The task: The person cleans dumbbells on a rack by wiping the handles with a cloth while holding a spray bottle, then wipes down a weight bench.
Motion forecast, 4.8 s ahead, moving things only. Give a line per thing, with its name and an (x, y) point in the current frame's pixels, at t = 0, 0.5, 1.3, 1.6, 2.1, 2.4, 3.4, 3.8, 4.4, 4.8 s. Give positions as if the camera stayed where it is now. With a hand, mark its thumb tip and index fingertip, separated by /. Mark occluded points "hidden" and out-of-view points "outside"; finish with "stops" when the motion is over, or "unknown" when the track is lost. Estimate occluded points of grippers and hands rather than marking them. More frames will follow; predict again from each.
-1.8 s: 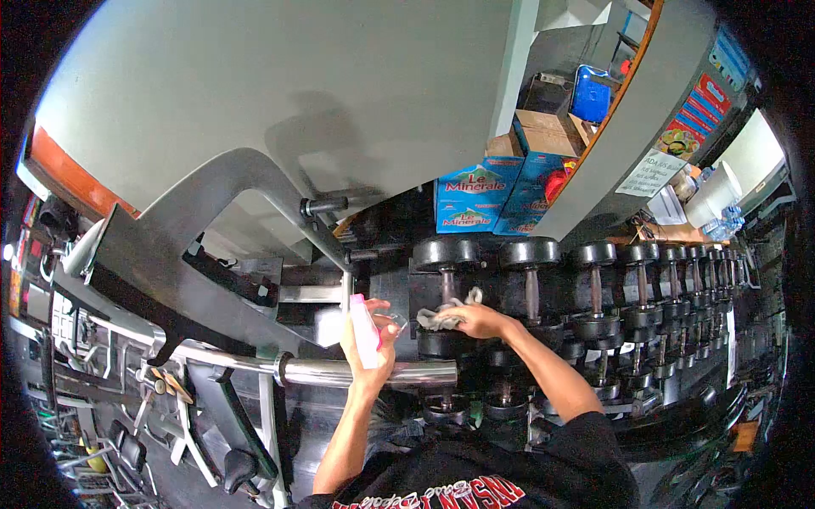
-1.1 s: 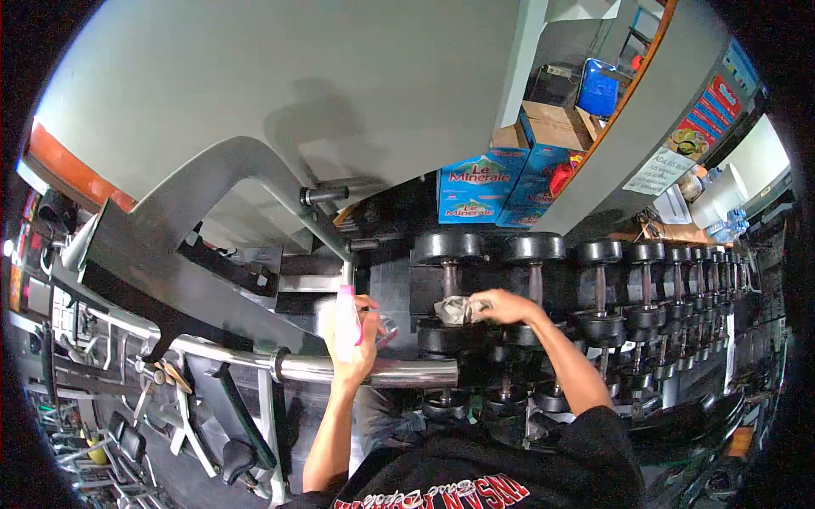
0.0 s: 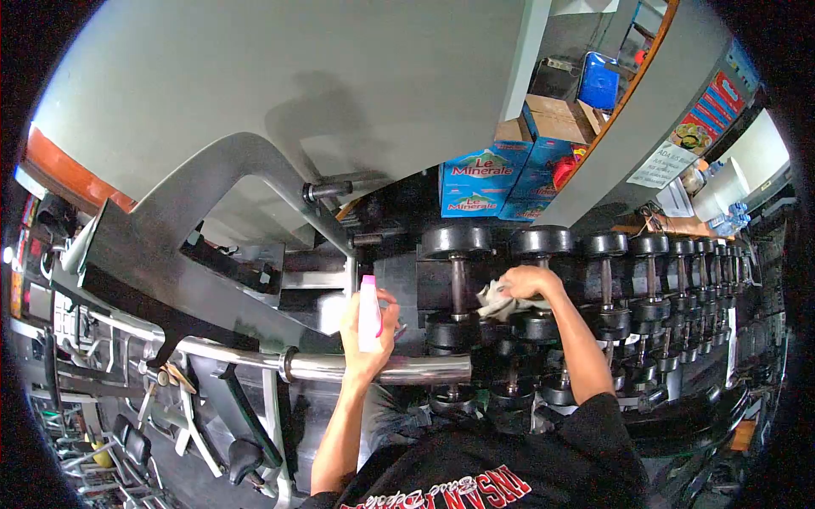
grey cleaning cloth: (500, 302) (477, 309) (434, 312) (488, 297) (428, 314) (415, 325) (494, 318) (464, 312) (432, 309) (449, 330)
right hand: (501, 295)/(496, 287) (494, 309)/(474, 306) (456, 309)/(435, 305) (491, 299)/(484, 295) (453, 320)/(438, 314) (412, 327)/(409, 324) (491, 338)/(493, 326) (479, 339)/(465, 331) (420, 346)/(419, 343) (460, 359)/(442, 350)

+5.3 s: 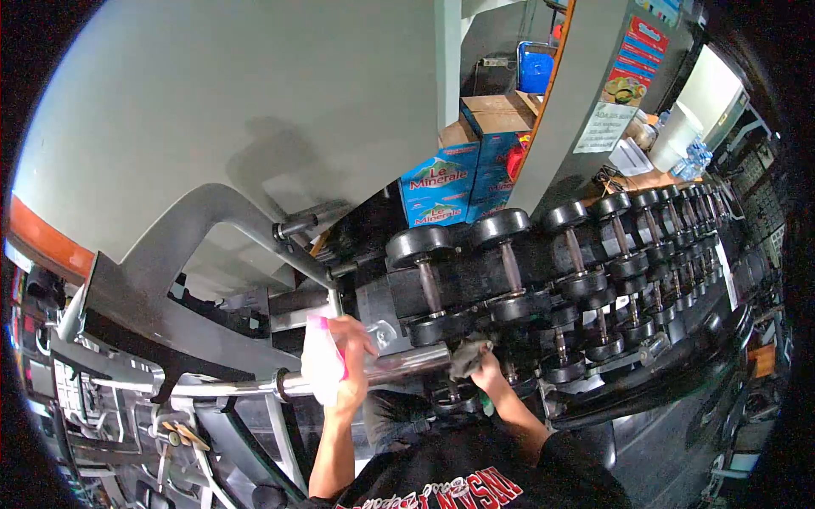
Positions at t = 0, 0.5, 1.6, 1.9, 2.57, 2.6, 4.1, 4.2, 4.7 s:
spray bottle with pink and white trigger: (331, 359) (391, 432) (384, 445) (382, 453) outside outside (461, 438) (454, 434) (441, 451)
grey cleaning cloth: (467, 355) (467, 347) (431, 361) (475, 337) (509, 440) (510, 449) (487, 375) (477, 354) (423, 331)
left hand: (349, 327)/(348, 323) (422, 428)/(421, 422) (405, 436)/(406, 428) (404, 444)/(406, 439) outside outside (470, 430)/(463, 424) (462, 425)/(455, 420) (449, 443)/(443, 440)
right hand: (479, 338)/(470, 341) (478, 340)/(471, 334) (431, 350)/(428, 345) (493, 337)/(490, 332) (537, 434)/(522, 421) (538, 442)/(524, 429) (490, 371)/(486, 363) (480, 361)/(478, 348) (413, 359)/(412, 356)

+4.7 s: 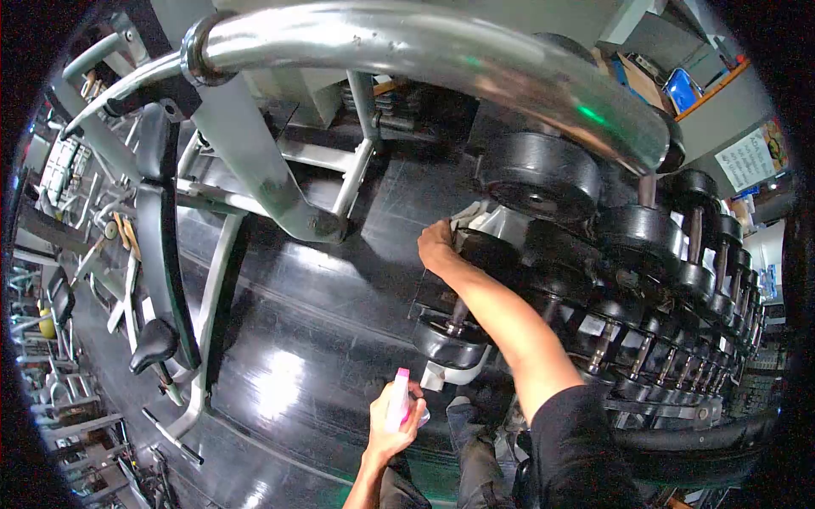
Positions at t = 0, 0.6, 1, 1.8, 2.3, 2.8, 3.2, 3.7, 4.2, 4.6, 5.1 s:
spray bottle with pink and white trigger: (401, 403) (417, 401) (415, 403) (419, 406) (422, 414) (432, 374) (463, 358) (485, 373) (491, 370) (483, 368) (478, 368)
grey cleaning cloth: (463, 219) (470, 245) (516, 279) (504, 284) (520, 274) (456, 223) (474, 239) (520, 265) (513, 247) (514, 241) (503, 233)
left hand: (421, 397)/(416, 386) (439, 400)/(438, 390) (437, 404)/(435, 393) (442, 406)/(440, 394) (441, 413)/(440, 404) (454, 353)/(451, 348) (476, 335)/(476, 331) (495, 363)/(497, 354) (500, 358)/(503, 344) (489, 354)/(493, 341) (486, 352)/(488, 341)
right hand: (429, 246)/(428, 244) (485, 269)/(475, 251) (520, 261)/(518, 258) (521, 269)/(518, 274) (528, 263)/(527, 260) (426, 250)/(427, 250) (482, 264)/(464, 250) (504, 228)/(515, 227) (503, 220)/(506, 211) (516, 212)/(513, 211) (505, 213)/(502, 211)

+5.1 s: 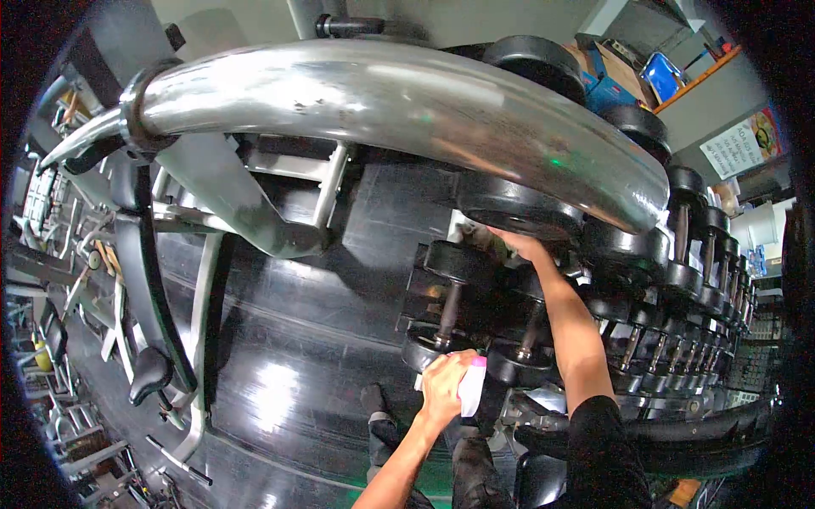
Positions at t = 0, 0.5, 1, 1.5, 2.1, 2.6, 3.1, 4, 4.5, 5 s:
spray bottle with pink and white trigger: (467, 386) (466, 383) (453, 381) (404, 443) (384, 442) (414, 422) (442, 385) (418, 426) (402, 427) (395, 432)
grey cleaning cloth: (484, 239) (439, 236) (490, 323) (482, 301) (412, 267) (534, 347) (537, 351) (429, 334) (399, 321) (429, 344)
left hand: (474, 369)/(475, 359) (469, 367)/(474, 357) (461, 366)/(464, 362) (418, 430)/(417, 427) (398, 430)/(400, 431) (431, 416)/(430, 405) (456, 380)/(445, 381) (430, 413)/(425, 412) (414, 414)/(408, 413) (407, 418)/(401, 417)
right hand: (485, 220)/(482, 217) (448, 234)/(442, 231) (504, 305)/(493, 301) (499, 292)/(489, 282) (441, 272)/(434, 263) (562, 346)/(549, 333) (560, 353)/(543, 338) (458, 350)/(451, 333) (398, 320)/(403, 314) (455, 347)/(445, 328)

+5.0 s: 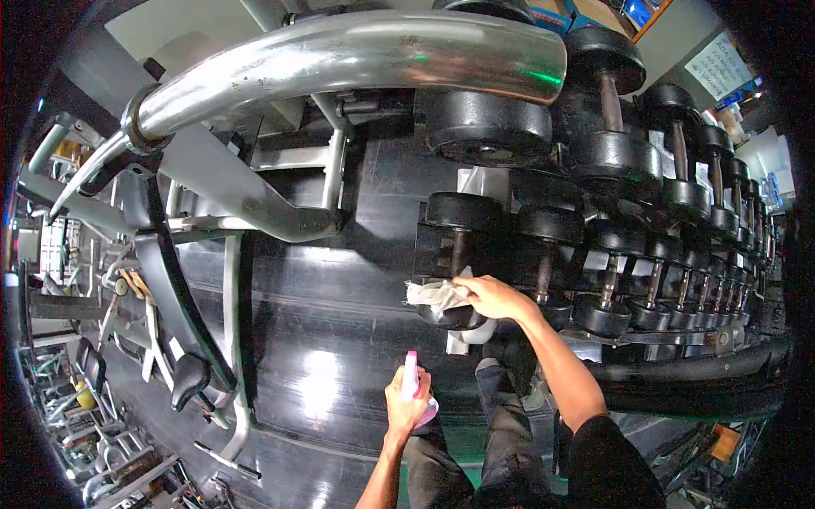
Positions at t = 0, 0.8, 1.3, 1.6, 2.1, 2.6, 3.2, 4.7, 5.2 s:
spray bottle with pink and white trigger: (415, 387) (413, 392) (417, 397) (411, 400) (404, 412) (370, 415) (378, 416) (399, 419) (394, 438)
grey cleaning cloth: (438, 294) (475, 283) (421, 295) (415, 282) (495, 312) (495, 309) (411, 292) (449, 335) (445, 356)
left hand: (425, 371)/(420, 371) (426, 379)/(421, 378) (432, 381)/(426, 379) (420, 384)/(414, 381) (416, 398)/(412, 394) (386, 404)/(382, 403) (393, 407)/(390, 404) (418, 414)/(415, 411) (414, 431)/(412, 428)
right hand: (464, 294)/(452, 277) (484, 292)/(472, 281) (417, 324)/(413, 313) (406, 312)/(404, 299) (500, 331)/(496, 312) (491, 316)/(495, 307) (406, 319)/(406, 306) (464, 321)/(456, 320) (461, 353)/(452, 344)

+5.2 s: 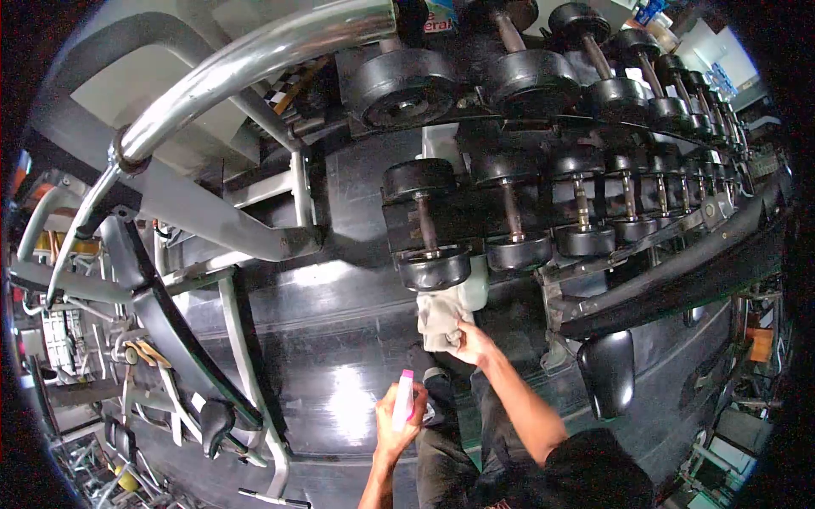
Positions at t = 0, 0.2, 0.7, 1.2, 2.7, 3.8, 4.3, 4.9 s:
spray bottle with pink and white trigger: (405, 402) (409, 424) (447, 459) outside outside outside outside outside
grey cleaning cloth: (442, 319) (427, 303) (472, 301) (663, 342) (649, 78) (443, 10) outside (539, 33)
left hand: (423, 390)/(420, 388) (429, 407)/(426, 405) (474, 440)/(467, 440) outside/(551, 504) outside outside outside outside
right hand: (455, 312)/(445, 307) (440, 284)/(423, 285) (486, 299)/(472, 291) (694, 321)/(669, 307) (683, 83)/(644, 53) (444, 27)/(441, 27) outside (539, 24)/(535, 25)

